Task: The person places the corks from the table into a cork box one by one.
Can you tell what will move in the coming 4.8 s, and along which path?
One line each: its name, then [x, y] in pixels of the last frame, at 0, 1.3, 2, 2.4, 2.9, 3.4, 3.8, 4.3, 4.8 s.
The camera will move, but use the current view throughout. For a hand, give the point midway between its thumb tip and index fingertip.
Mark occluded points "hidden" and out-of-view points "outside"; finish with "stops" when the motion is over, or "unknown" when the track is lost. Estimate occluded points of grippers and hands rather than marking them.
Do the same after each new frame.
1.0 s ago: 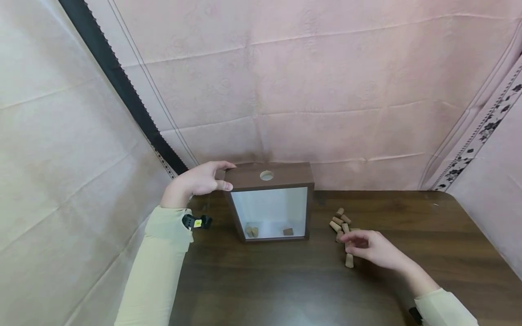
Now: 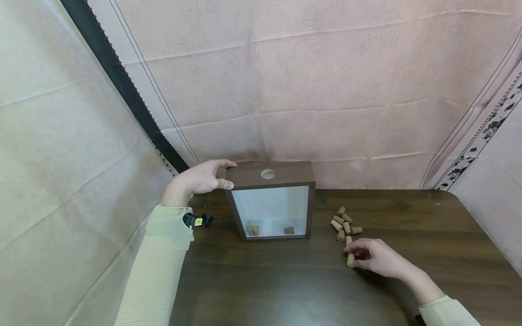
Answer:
tan wine cork: [351, 260] [353, 267] [350, 264] [343, 243] [334, 213] [309, 195] [296, 180] [285, 170] [270, 168]
right hand: [346, 257] [348, 270] [347, 266] [339, 244] [330, 214] [305, 197] [292, 181] [280, 170] [265, 167]

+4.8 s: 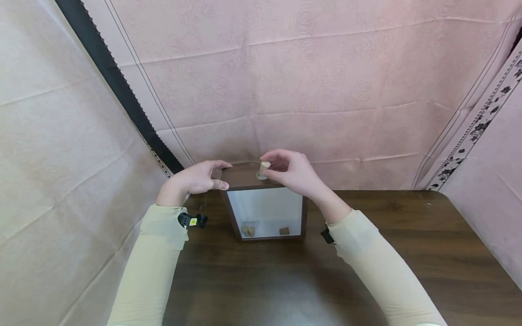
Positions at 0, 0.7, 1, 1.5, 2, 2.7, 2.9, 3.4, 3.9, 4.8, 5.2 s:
tan wine cork: [264, 168] [262, 166] [263, 168] [264, 168] [253, 224] stops
right hand: [260, 167] [257, 164] [258, 168] [259, 167] [259, 168] [260, 167] [261, 166] [289, 185] [319, 223] [340, 242] [342, 246]

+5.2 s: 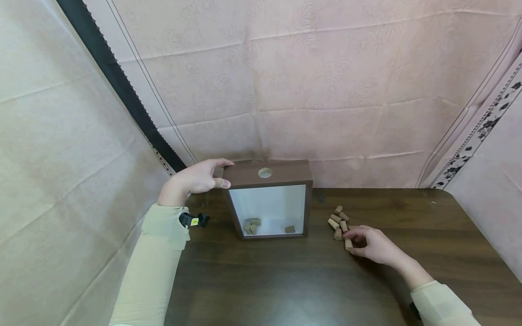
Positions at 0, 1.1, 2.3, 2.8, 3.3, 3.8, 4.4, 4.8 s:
tan wine cork: [348, 244] [351, 249] [349, 250] [349, 237] [353, 233] [347, 220] [312, 191] [287, 177]
right hand: [344, 245] [348, 252] [344, 251] [345, 236] [349, 231] [342, 217] [310, 190] [285, 175]

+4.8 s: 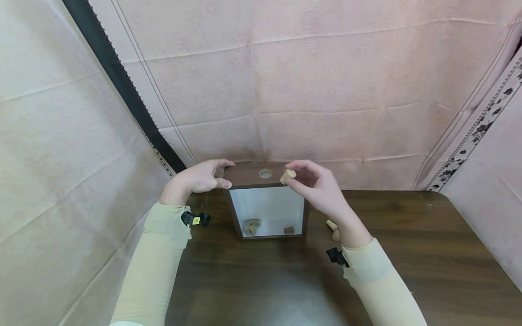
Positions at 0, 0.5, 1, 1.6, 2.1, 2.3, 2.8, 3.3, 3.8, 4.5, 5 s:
tan wine cork: [288, 177] [272, 161] [269, 166] [268, 168] [265, 168] [265, 167] [266, 225] stops
right hand: [285, 175] [268, 160] [266, 165] [263, 168] [259, 167] [259, 166] [259, 167] [259, 166] [268, 165] [319, 203] [344, 218]

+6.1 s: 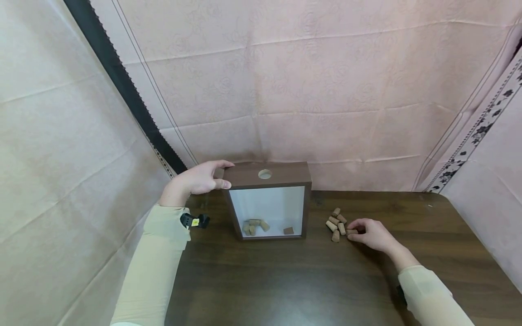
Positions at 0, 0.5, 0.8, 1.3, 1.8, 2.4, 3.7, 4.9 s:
tan wine cork: [352, 233] [357, 231] [359, 227] [348, 197] [326, 175] [282, 167] [266, 169] [279, 231]
right hand: [346, 233] [350, 230] [353, 226] [342, 197] [321, 175] [277, 167] [262, 170] [264, 172]

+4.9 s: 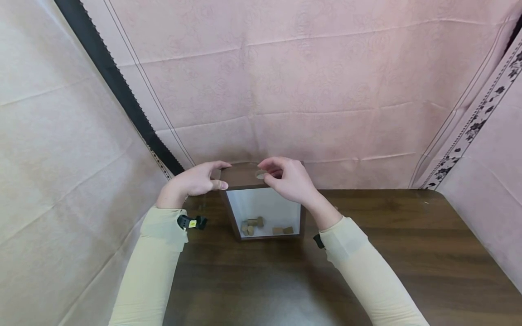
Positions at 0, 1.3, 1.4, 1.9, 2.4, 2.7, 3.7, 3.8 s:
right hand: [261, 172] [318, 200] [320, 205] [331, 233] [332, 235] [331, 236] [328, 245] [328, 245]

